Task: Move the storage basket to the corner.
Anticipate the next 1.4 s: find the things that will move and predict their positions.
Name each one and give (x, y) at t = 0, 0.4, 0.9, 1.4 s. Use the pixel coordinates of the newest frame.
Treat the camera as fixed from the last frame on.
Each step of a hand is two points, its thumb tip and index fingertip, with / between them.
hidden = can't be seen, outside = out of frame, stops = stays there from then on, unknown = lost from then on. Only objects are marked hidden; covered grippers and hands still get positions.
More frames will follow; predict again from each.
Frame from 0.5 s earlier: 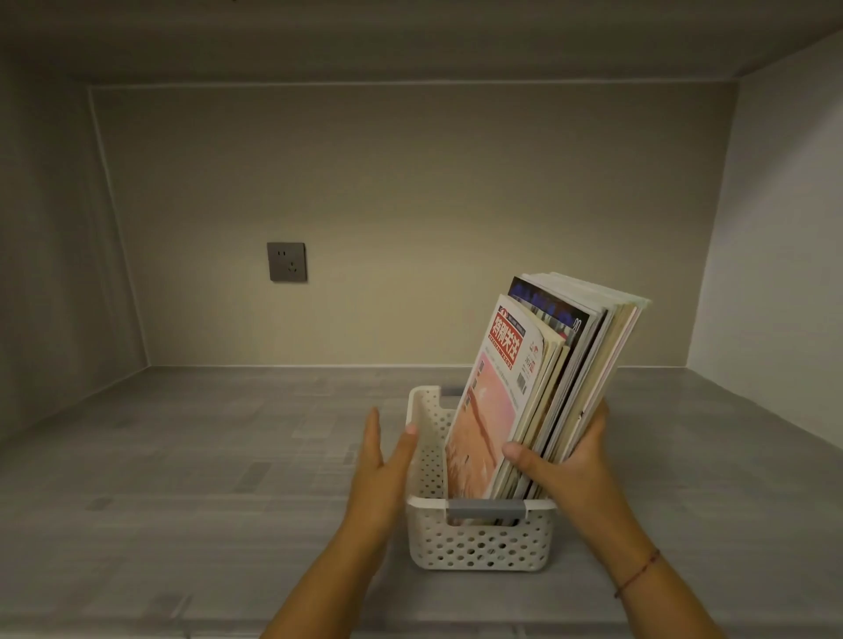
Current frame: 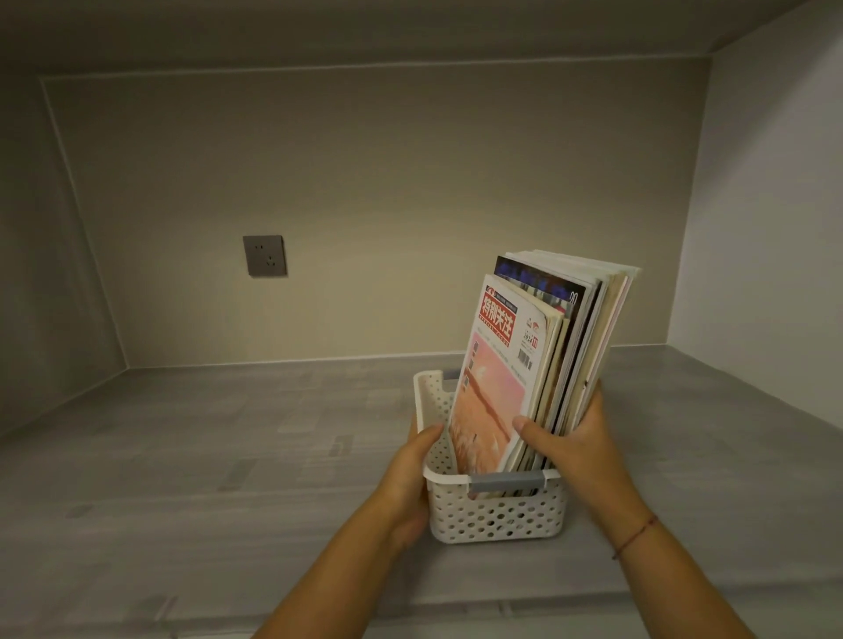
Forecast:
white perforated storage basket: (490, 484) (603, 461) (721, 443) (796, 432)
stack of magazines: (531, 365) (635, 353) (758, 345) outside
left hand: (445, 423)/(467, 425) (570, 411)/(571, 396) (684, 399)/(670, 388) (755, 389)/(715, 375)
right hand: (515, 420)/(556, 361) (644, 396)/(675, 346) (774, 381)/(803, 340) outside

